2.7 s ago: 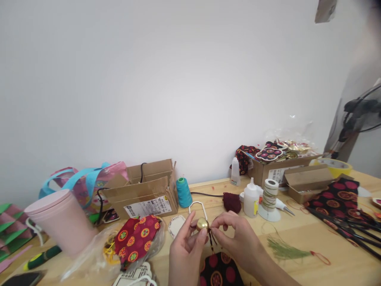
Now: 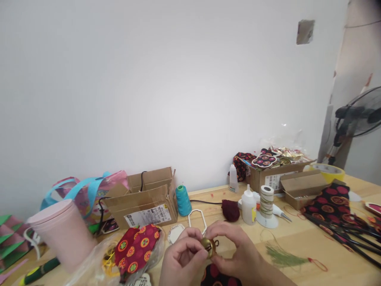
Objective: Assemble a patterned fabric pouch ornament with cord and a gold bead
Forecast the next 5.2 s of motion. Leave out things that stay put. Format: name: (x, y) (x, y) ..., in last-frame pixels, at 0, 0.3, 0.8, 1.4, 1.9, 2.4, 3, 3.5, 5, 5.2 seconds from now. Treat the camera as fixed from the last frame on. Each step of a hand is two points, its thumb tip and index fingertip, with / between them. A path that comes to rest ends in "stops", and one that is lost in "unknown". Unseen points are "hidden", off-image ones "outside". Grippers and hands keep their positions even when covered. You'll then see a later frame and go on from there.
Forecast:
large gold bead: (208, 247) (209, 250) (208, 253) (209, 253) (208, 254) (209, 259) (207, 261) (206, 267) (194, 237) (194, 237)
dark patterned fabric pouch: (217, 278) (217, 278) (217, 278) (217, 278) (217, 278) (217, 278) (217, 278) (217, 278) (219, 271) (221, 269)
dark maroon cord: (216, 244) (212, 246) (212, 248) (215, 247) (214, 248) hidden hidden hidden (203, 242) (205, 239)
left hand: (206, 248)/(204, 255) (206, 250)/(208, 248) (205, 254)/(212, 263) (206, 250)/(214, 258) (206, 250)/(211, 260) (204, 258)/(204, 228) (199, 271)/(204, 229) (198, 271)/(203, 279) (190, 229)/(187, 229) (191, 230)/(188, 231)
right hand: (216, 254)/(207, 242) (214, 250)/(207, 243) (215, 254)/(205, 251) (217, 257)/(207, 251) (216, 260)/(204, 250) (217, 266)/(206, 254) (216, 268)/(207, 252) (213, 280)/(204, 260) (207, 246)/(208, 252) (214, 241)/(209, 248)

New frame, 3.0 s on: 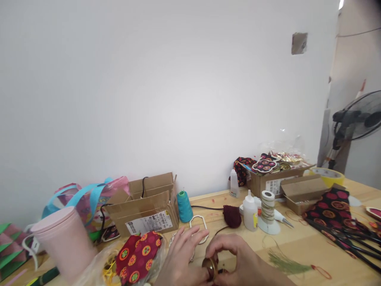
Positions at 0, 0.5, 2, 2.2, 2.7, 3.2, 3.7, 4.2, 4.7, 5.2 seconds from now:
large gold bead: (210, 269) (209, 276) (197, 244) (196, 244) (199, 247) (198, 247) (206, 250) (209, 251) (208, 253) (204, 254)
dark patterned fabric pouch: (219, 284) (219, 284) (222, 279) (224, 277) (230, 273) (227, 276) (221, 276) (223, 278) (224, 279) (223, 275)
dark maroon cord: hidden hidden (205, 249) (208, 246) (208, 243) (209, 245) (201, 243) (202, 245) (202, 247) (198, 244)
left hand: (202, 280)/(206, 236) (201, 280)/outside (192, 236)/(189, 236) (193, 237)/(190, 238) (192, 234)/(188, 232) (193, 234)/(190, 230) (203, 240)/(200, 238) (208, 252)/(213, 246) (200, 247)/(203, 248) (193, 237)/(192, 237)
right hand: (219, 276)/(210, 260) outside/(207, 268) (210, 253)/(211, 259) (216, 249)/(212, 256) (221, 246)/(209, 250) (217, 250)/(207, 245) (208, 261)/(205, 255) (209, 263)/(205, 256) (208, 261)/(204, 255) (212, 283)/(203, 265)

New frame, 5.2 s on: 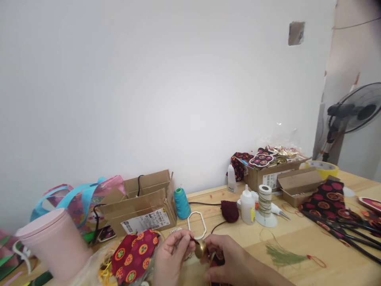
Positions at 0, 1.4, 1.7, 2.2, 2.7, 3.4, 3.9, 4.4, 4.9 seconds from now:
large gold bead: (201, 250) (192, 238) (193, 238) (201, 255) (203, 249) (212, 241) (214, 257) (210, 255) (208, 263)
dark patterned fabric pouch: (220, 271) (237, 271) (240, 274) (221, 273) (224, 270) (234, 268) (238, 263) (225, 273) (229, 270)
dark maroon cord: (195, 241) (204, 241) (205, 241) (196, 242) (190, 239) (195, 237) (196, 248) (207, 245) (205, 239)
left hand: (190, 234)/(189, 234) (183, 231)/(182, 230) (183, 230)/(182, 229) (195, 237)/(195, 240) (179, 230)/(177, 227) (186, 233)/(183, 232) (190, 233)/(188, 238) (194, 245)/(193, 226) (213, 258)/(213, 248)
right hand: (209, 279)/(201, 262) (213, 243)/(218, 258) (216, 242)/(217, 257) (202, 266)/(200, 256) (205, 261)/(201, 245) (220, 247)/(209, 238) (205, 260)/(204, 263) (206, 246)/(205, 253) (209, 228)/(211, 240)

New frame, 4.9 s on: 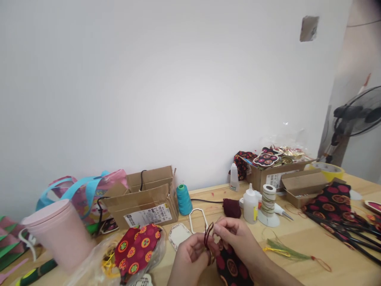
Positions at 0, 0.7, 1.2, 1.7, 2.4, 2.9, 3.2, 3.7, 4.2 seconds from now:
large gold bead: (211, 258) (214, 267) (207, 239) (206, 238) (204, 255) (207, 264) (207, 275) (224, 266) (224, 267)
dark patterned fabric pouch: (232, 266) (231, 272) (227, 264) (223, 264) (222, 270) (227, 271) (225, 272) (240, 275) (241, 273)
dark maroon cord: (208, 235) (207, 234) (204, 235) (200, 234) (200, 251) (203, 258) (204, 254) (215, 253) (215, 252)
left hand: (216, 254)/(216, 244) (217, 245)/(224, 253) (194, 230)/(194, 228) (184, 226)/(186, 223) (180, 231)/(179, 234) (196, 233)/(199, 235) (198, 235)/(203, 237) (209, 244)/(213, 249) (207, 243)/(204, 250)
right hand: (213, 224)/(214, 236) (209, 239)/(210, 243) (218, 225)/(220, 229) (216, 226)/(219, 230) (214, 245)/(213, 244) (213, 240)/(209, 233) (211, 232)/(208, 245) (210, 237)/(212, 251) (214, 223)/(216, 235)

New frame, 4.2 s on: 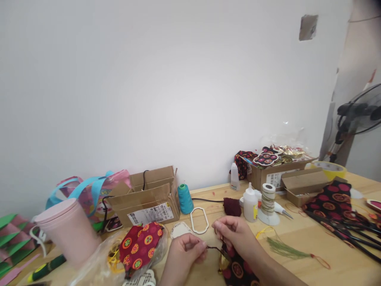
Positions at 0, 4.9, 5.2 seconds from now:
large gold bead: (223, 263) (210, 253) (212, 249)
dark patterned fabric pouch: (239, 269) (226, 263) (231, 268)
dark maroon cord: (215, 249) (204, 235) (204, 236)
red patterned fabric pouch: (141, 247) (149, 253) (161, 238)
clear plastic bag of beads and yellow cords: (107, 263) (100, 264) (129, 254)
left hand: (207, 241)/(204, 247) (144, 237)/(147, 241) (131, 231)/(134, 237)
right hand: (214, 221)/(216, 233) (206, 238)/(213, 249) (209, 241)/(210, 249)

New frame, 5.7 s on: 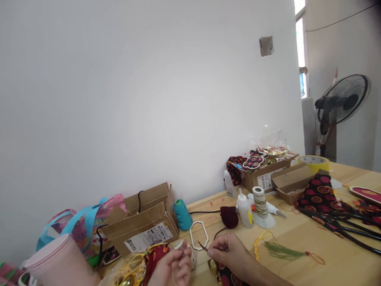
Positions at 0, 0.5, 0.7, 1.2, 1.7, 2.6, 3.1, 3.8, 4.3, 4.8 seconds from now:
dark patterned fabric pouch: (231, 276) (224, 272) (222, 277) (224, 275) (226, 277) (228, 277) (225, 273) (228, 280) (230, 282) (232, 285)
dark maroon cord: (204, 247) (206, 252) (206, 252) (205, 252) (205, 248) (205, 246) (204, 252) (202, 254) (206, 254) (205, 257)
small gold bead: hidden hidden hidden hidden hidden hidden hidden (195, 250) (202, 249) (204, 251)
left hand: (182, 249)/(184, 243) (202, 246)/(207, 255) (206, 247)/(211, 252) (202, 246)/(205, 246) (202, 247)/(200, 239) (211, 252)/(215, 255) (202, 245)/(203, 242) (194, 243)/(199, 243) (202, 251)/(201, 241) (203, 251)/(200, 247)
right hand: (206, 251)/(211, 259) (206, 246)/(207, 257) (203, 256)/(202, 266) (204, 249)/(207, 259) (205, 248)/(207, 258) (207, 239)/(206, 250) (209, 240)/(205, 232) (205, 252)/(203, 256) (207, 250)/(204, 254) (208, 254)/(209, 259)

